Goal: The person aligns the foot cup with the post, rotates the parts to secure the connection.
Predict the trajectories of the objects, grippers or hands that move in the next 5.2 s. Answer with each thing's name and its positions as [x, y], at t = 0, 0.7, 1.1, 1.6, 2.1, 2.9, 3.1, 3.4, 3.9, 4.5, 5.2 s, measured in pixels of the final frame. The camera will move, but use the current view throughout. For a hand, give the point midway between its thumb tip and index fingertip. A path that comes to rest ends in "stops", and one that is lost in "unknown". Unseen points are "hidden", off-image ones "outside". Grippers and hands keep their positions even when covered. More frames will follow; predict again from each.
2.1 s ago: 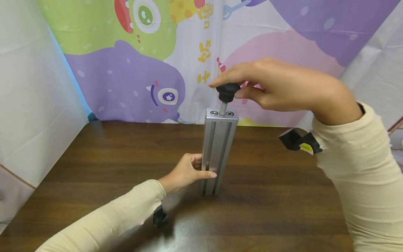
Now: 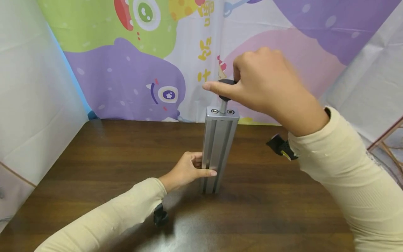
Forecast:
right hand: [223, 92] [216, 87] [221, 94] [225, 95] [224, 94] [219, 95] [222, 94] [222, 91] [217, 91] [222, 96] [221, 95]

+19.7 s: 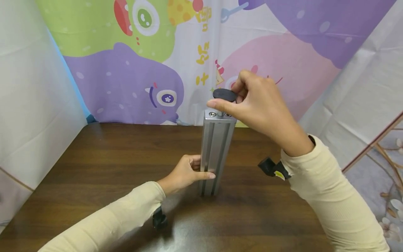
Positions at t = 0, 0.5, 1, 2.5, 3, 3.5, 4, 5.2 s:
right hand: [218, 101] [218, 90] [217, 100] [215, 101] [216, 94] [215, 100] stops

